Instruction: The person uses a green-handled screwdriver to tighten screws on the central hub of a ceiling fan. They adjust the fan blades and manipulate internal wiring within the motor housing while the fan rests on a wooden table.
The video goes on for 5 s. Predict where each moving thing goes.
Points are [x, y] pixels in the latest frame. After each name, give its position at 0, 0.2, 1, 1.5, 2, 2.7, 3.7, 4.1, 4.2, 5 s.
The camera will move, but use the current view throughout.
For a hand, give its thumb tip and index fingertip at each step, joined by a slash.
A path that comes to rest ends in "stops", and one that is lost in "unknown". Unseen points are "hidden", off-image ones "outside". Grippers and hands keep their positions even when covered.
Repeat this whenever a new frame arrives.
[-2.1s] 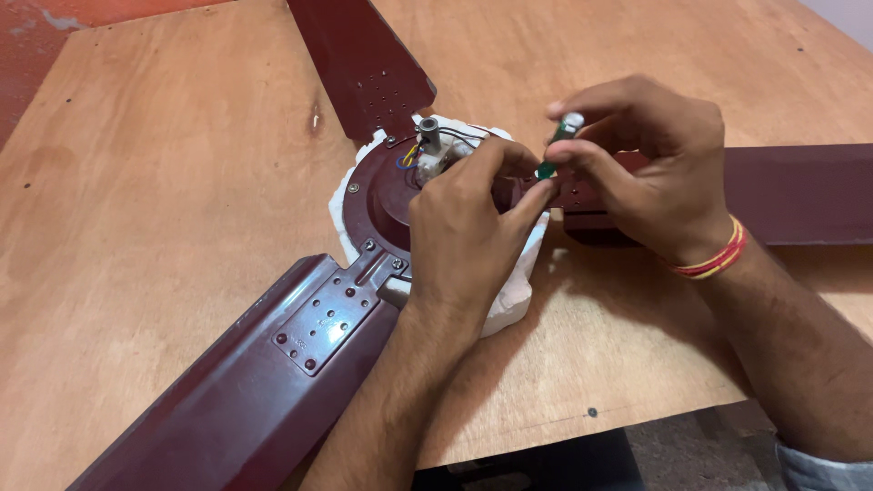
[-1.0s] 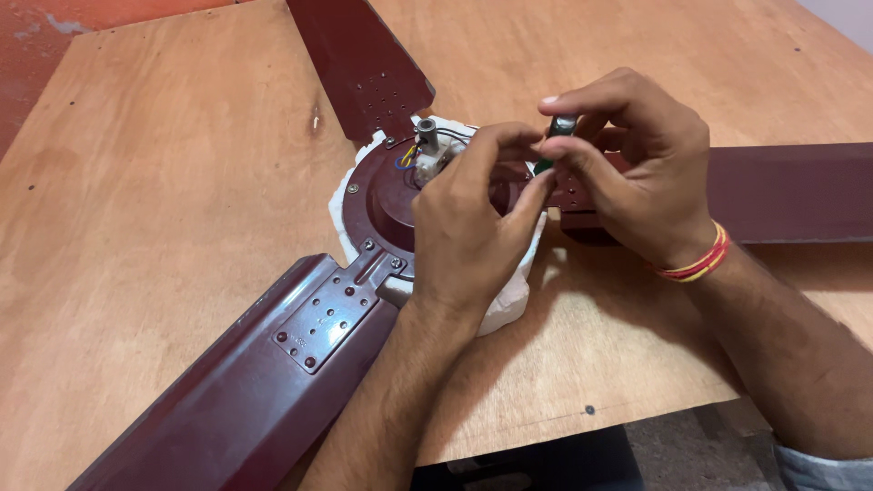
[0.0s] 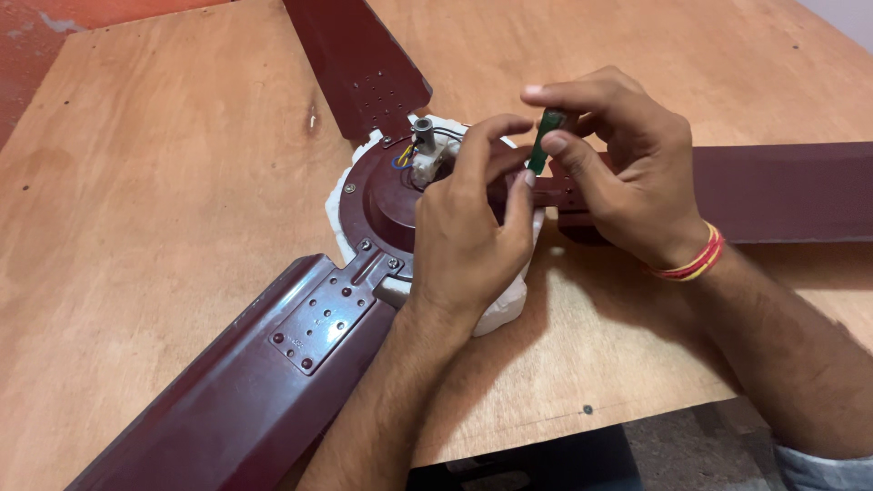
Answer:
fan shaft with white capacitor and wires: [428, 149] [428, 149] [428, 149] [428, 149] [428, 149] [428, 149] [443, 135] [443, 134] [443, 133] [433, 146]
left hand: [530, 177]/[520, 122] [540, 177]/[524, 141] [649, 471]/[656, 478] unknown
right hand: [545, 141]/[547, 93] [539, 144]/[565, 103] [544, 145]/[533, 101] [570, 134]/[530, 95] [548, 134]/[531, 107] [558, 137]/[535, 94] [551, 121]/[533, 85] [550, 122]/[538, 88] [550, 122]/[540, 87] [544, 130]/[539, 102]

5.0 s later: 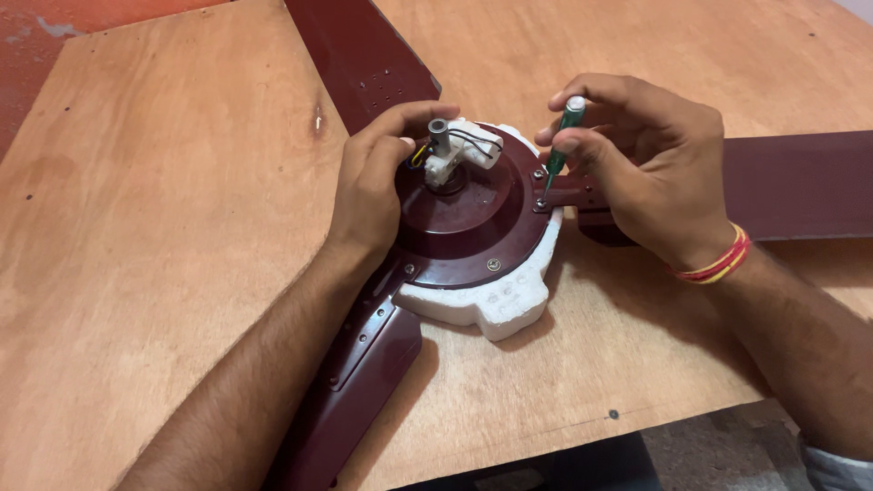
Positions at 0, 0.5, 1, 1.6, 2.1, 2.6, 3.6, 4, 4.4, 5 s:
left hand: [401, 143]/[451, 117] [415, 130]/[440, 127] [430, 119]/[441, 125] stops
right hand: [567, 130]/[560, 100] [554, 131]/[565, 92] [582, 129]/[546, 71] [562, 128]/[559, 95] [579, 114]/[573, 85] [578, 116]/[564, 89] [576, 114]/[571, 99] [580, 115]/[568, 93] [577, 118]/[571, 98] [568, 122]/[552, 94]

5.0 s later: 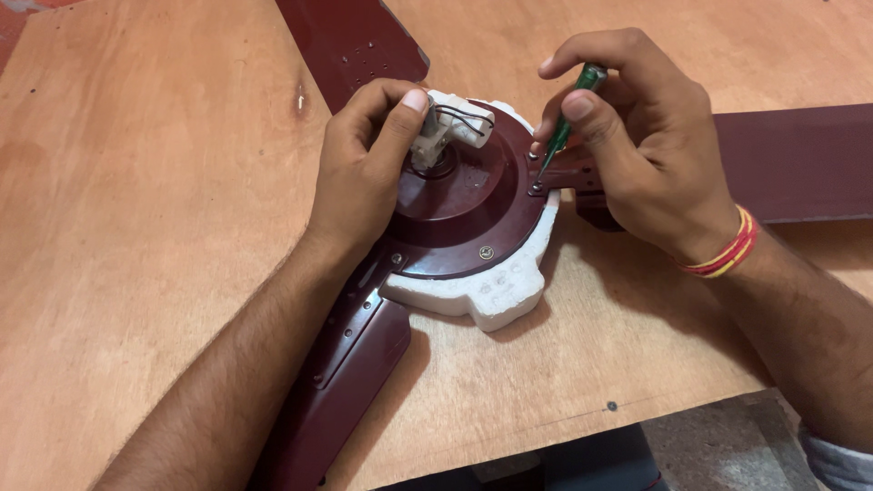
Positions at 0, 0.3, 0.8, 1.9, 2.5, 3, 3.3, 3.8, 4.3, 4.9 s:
right hand: [567, 99]/[550, 69] [564, 98]/[554, 69] [572, 90]/[572, 68] [586, 84]/[571, 50] [581, 87]/[566, 56] [575, 87]/[592, 71] [565, 89]/[585, 75] [586, 86]/[575, 42] [581, 97]/[563, 51] [574, 98]/[570, 84]

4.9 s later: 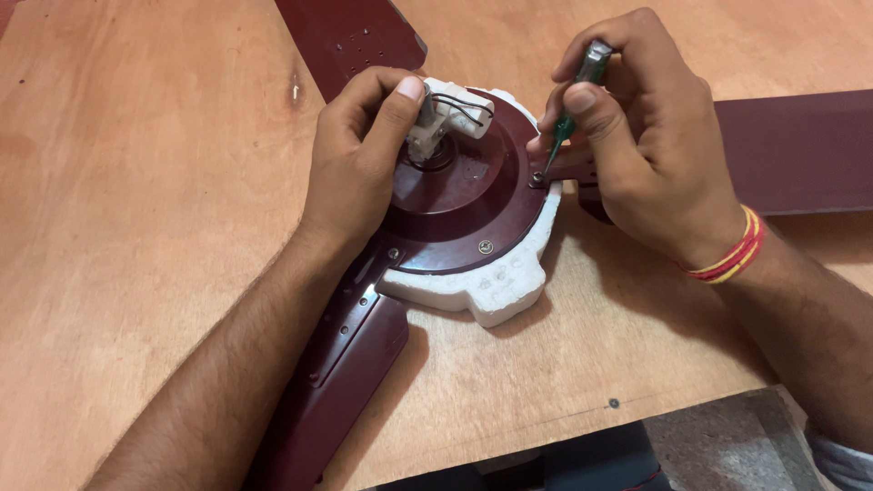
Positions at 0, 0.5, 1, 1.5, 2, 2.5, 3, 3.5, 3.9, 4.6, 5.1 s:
green-handled screwdriver: [569, 115] [576, 114] [580, 103] [529, 139] [528, 136] [517, 143] [516, 149] [503, 152] [522, 139] [544, 118] [519, 135]
left hand: [413, 86]/[432, 102] [413, 86]/[432, 100] [412, 99]/[434, 95] [418, 102]/[433, 92] [418, 103]/[434, 92] [414, 103]/[433, 96] [416, 102]/[434, 98] [417, 105]/[434, 98] [419, 103]/[437, 97] stops
right hand: [573, 84]/[569, 69] [567, 82]/[597, 70] [579, 94]/[597, 67] [532, 150]/[543, 122] [538, 147]/[541, 122] [541, 161]/[531, 147] [534, 168]/[527, 160] [538, 176]/[519, 157] [542, 160]/[538, 131] [561, 132]/[555, 105] [549, 147]/[521, 114]

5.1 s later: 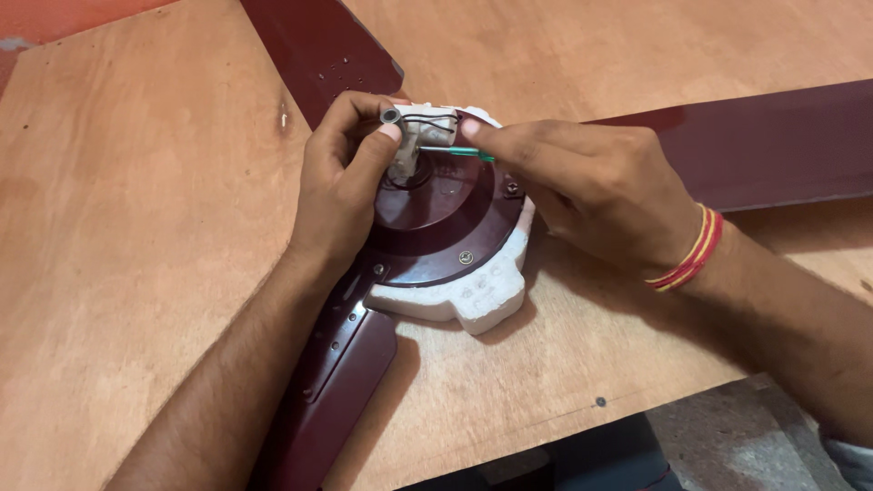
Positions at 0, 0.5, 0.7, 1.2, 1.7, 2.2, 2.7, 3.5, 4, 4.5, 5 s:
green-handled screwdriver: [483, 155] [496, 154] [499, 150] [504, 142] [472, 143] [481, 149] [485, 149] [484, 153] [482, 155] [482, 156] [471, 157]

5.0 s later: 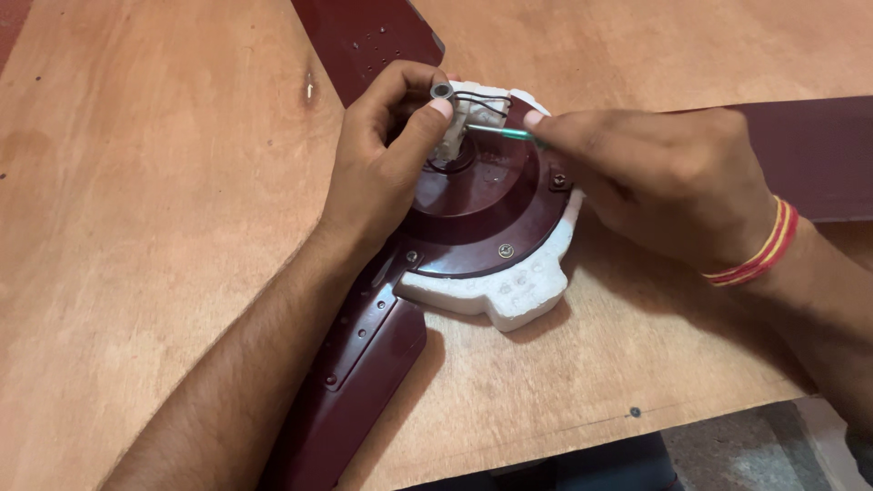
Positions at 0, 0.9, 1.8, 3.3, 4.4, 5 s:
green-handled screwdriver: [527, 136] [554, 140] [551, 143] [550, 141] [553, 159] [518, 152]
fan shaft with white capacitor and wires: [460, 113] [462, 113] [460, 113] [462, 110] [442, 114] [440, 116]
left hand: [443, 103]/[454, 97] [444, 103]/[454, 95] [441, 106]/[452, 97] [445, 103]/[440, 112] [457, 127]/[463, 105] [466, 133]/[465, 109]
right hand: [555, 149]/[530, 126] [556, 158]/[538, 123] [557, 162]/[537, 128] [552, 154]/[534, 127] [541, 175]/[539, 144] [529, 177]/[528, 149]

